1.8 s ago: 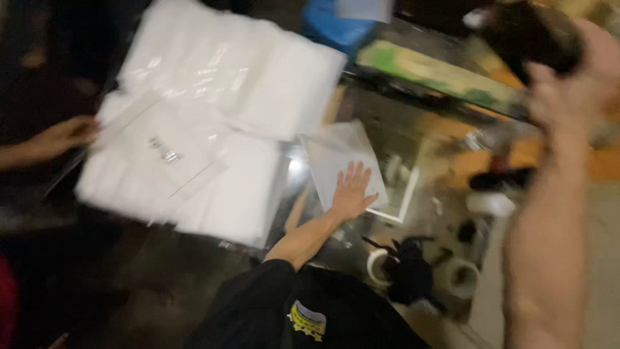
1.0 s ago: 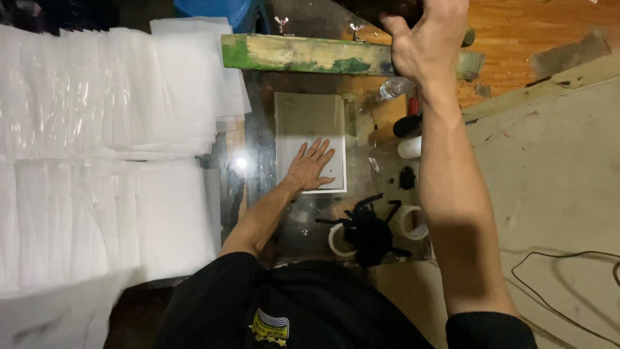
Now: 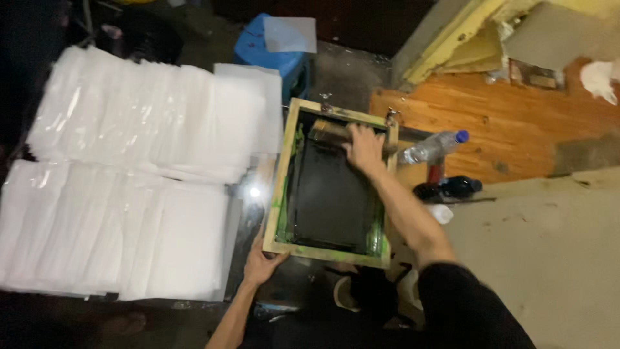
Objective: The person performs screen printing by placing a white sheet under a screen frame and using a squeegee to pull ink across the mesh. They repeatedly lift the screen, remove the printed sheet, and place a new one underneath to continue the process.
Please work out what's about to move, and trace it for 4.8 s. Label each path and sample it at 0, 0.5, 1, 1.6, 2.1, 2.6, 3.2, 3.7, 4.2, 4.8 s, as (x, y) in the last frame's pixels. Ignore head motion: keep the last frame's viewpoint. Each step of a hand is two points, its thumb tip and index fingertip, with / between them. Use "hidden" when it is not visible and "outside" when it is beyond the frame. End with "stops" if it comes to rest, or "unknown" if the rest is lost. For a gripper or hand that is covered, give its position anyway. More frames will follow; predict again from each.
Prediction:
wooden screen printing frame: (332, 184) (331, 186) (332, 178) (348, 167) (379, 133) (372, 101) (376, 120) (381, 127) (352, 162) (330, 187)
wooden squeegee: (349, 137) (334, 225) (341, 140) (390, 171) (427, 95) (420, 56) (423, 81) (434, 90) (381, 112) (348, 125)
white plastic sheet: hidden hidden hidden (326, 223) (329, 190) (115, 206) (118, 206) hidden hidden hidden
white plastic sheet: hidden hidden hidden hidden hidden hidden (280, 237) (330, 191) (331, 193) hidden
left hand: (292, 251)/(277, 236) (287, 254)/(272, 248) (283, 252)/(267, 254) (292, 212)/(285, 185) (296, 192)/(295, 204) (76, 231)/(70, 243) (294, 256)/(300, 239) (348, 216)/(345, 194) (348, 216)/(345, 196) (287, 255)/(272, 236)
right hand: (345, 148)/(349, 129) (333, 237)/(332, 213) (341, 148)/(341, 135) (402, 187)/(403, 167) (430, 112)/(446, 74) (443, 86)/(434, 71) (430, 97)/(450, 64) (425, 96)/(447, 75) unknown

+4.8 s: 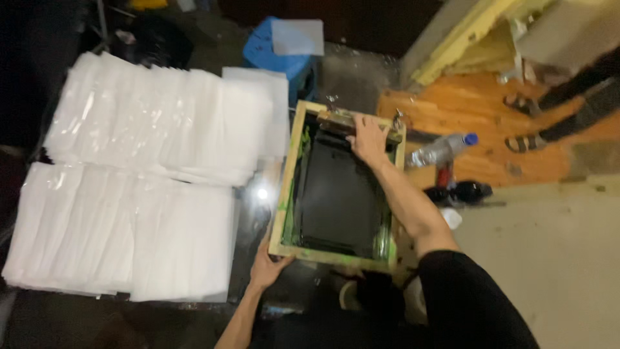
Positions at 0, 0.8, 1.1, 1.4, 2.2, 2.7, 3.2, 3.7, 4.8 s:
wooden screen printing frame: (339, 187) (336, 180) (336, 179) (339, 182) (378, 135) (372, 112) (386, 121) (390, 120) (381, 129)
wooden squeegee: (356, 126) (336, 233) (346, 132) (352, 187) (435, 94) (431, 71) (440, 82) (437, 74) (425, 89)
white plastic sheet: hidden hidden hidden hidden (335, 190) (111, 213) (117, 213) stops
white plastic sheet: hidden hidden hidden hidden hidden hidden (254, 104) (272, 177) (335, 189)
left hand: (297, 254)/(282, 236) (289, 251)/(272, 253) (289, 250)/(272, 251) (292, 251)/(273, 251) (300, 189)/(299, 193) (99, 241)/(86, 248) (277, 133)/(270, 109) (291, 200)/(293, 187) (347, 227)/(348, 205)
right hand: (352, 141)/(354, 123) (341, 236)/(336, 222) (346, 146)/(345, 130) (351, 194)/(354, 179) (442, 127)/(453, 94) (443, 95)/(457, 69) (448, 110)/(459, 79) (448, 104)/(460, 73) (438, 116)/(448, 82)

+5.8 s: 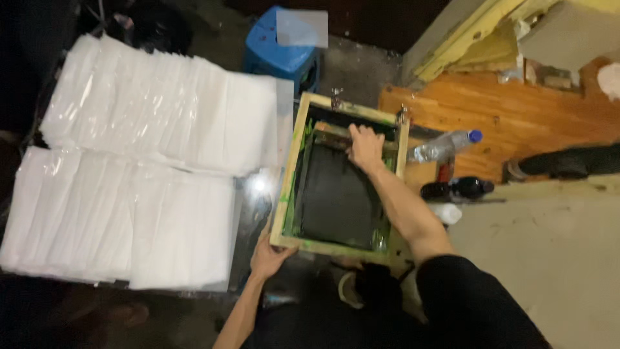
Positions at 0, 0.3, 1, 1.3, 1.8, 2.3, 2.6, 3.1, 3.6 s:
wooden screen printing frame: (341, 179) (338, 178) (339, 178) (348, 177) (393, 132) (401, 90) (392, 113) (406, 114) (400, 116)
wooden squeegee: (351, 139) (341, 213) (352, 132) (361, 214) (447, 91) (451, 52) (448, 70) (449, 69) (445, 72)
white plastic sheet: hidden hidden hidden hidden (342, 187) (160, 174) (139, 171) (139, 171) hidden
white plastic sheet: hidden hidden hidden hidden hidden hidden (251, 122) (320, 177) (343, 183)
left hand: (298, 248)/(284, 232) (293, 250)/(277, 244) (295, 248)/(274, 246) (304, 241)/(283, 234) (307, 186)/(305, 194) (123, 200)/(113, 209) (263, 149)/(250, 122) (334, 204)/(327, 185) (356, 219)/(350, 191)
right hand: (349, 150)/(352, 132) (341, 231)/(340, 210) (350, 144)/(354, 129) (369, 220)/(367, 200) (456, 112)/(473, 85) (476, 89)/(467, 64) (455, 90)/(475, 63) (456, 92)/(474, 62) (448, 96)/(470, 71)

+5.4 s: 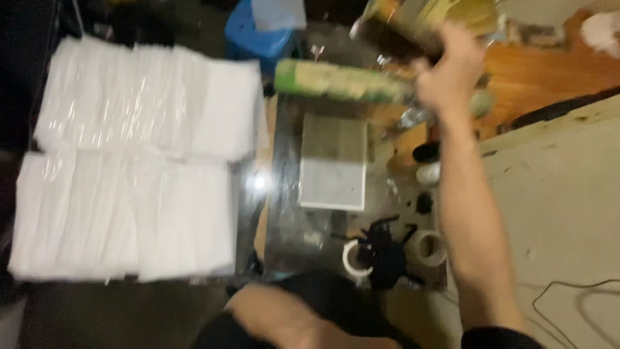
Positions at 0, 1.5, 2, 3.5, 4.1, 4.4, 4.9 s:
wooden screen printing frame: (373, 85) (327, 144) (328, 143) (356, 71) (366, 62) (363, 62) (362, 65)
wooden squeegee: (405, 39) (333, 192) (338, 124) (406, 20) (402, 10) (399, 12) (397, 11)
white plastic sheet: hidden hidden hidden (193, 221) (326, 165) (330, 154) (331, 154)
left hand: outside (286, 215)/(272, 220) (292, 211)/(273, 218) (219, 223)/(208, 198) (349, 168)/(343, 150) (355, 160)/(348, 141) (356, 159)/(349, 141)
right hand: (419, 62)/(432, 27) (337, 198)/(332, 186) (335, 135)/(337, 120) (417, 44)/(423, 9) (411, 40)/(423, 1) (410, 34)/(419, 7) (406, 42)/(420, 6)

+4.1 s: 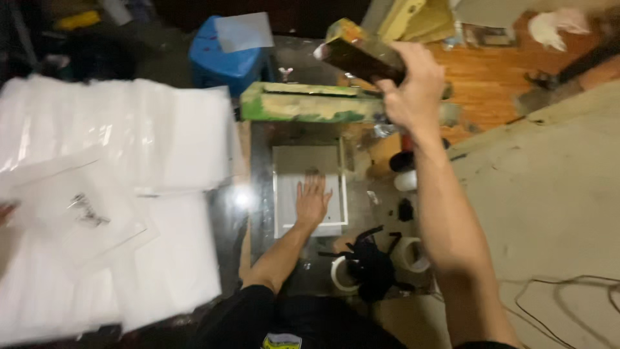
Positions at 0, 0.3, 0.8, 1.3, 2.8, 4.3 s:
wooden screen printing frame: (339, 104) (336, 104) (335, 107) (333, 123) (308, 175) (310, 159)
wooden squeegee: (368, 56) (365, 58) (364, 57) (365, 91) (318, 113) (336, 188)
white plastic sheet: (308, 191) (314, 171) (317, 171) (48, 240) stops
left hand: (331, 193)/(324, 175) (337, 183)/(328, 165) (337, 182)/(329, 166) (284, 202)/(273, 187) (278, 247)/(263, 236) (276, 222)/(262, 212)
right hand: (379, 82)/(387, 49) (378, 78)/(384, 53) (375, 85)/(385, 53) (384, 112)/(383, 81) (318, 124)/(318, 105) (352, 201)/(349, 181)

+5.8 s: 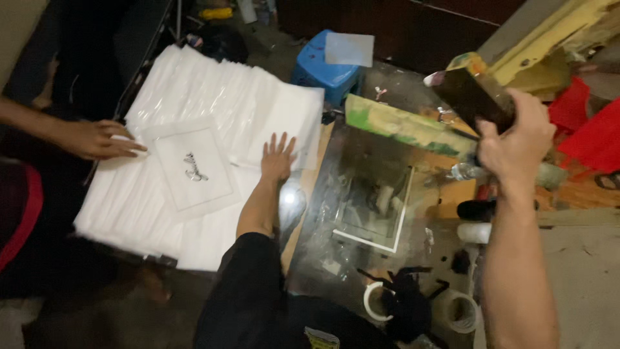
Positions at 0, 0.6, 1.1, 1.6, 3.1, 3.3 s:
wooden screen printing frame: (431, 133) (425, 134) (424, 133) (380, 185) (373, 185) (379, 184)
wooden squeegee: (477, 95) (468, 96) (465, 96) (382, 215) (389, 151) (389, 213)
white plastic sheet: (289, 131) (365, 194) (372, 197) hidden hidden hidden
left hand: (294, 155)/(294, 138) (384, 231)/(381, 204) (390, 236)/(387, 207) (328, 244)/(314, 230) (324, 243)/(307, 238) (333, 241)/(313, 233)
right hand: (483, 124)/(502, 93) (472, 125)/(493, 97) (473, 122)/(492, 98) (385, 221)/(384, 205) (387, 163)/(392, 145) (390, 225)/(392, 207)

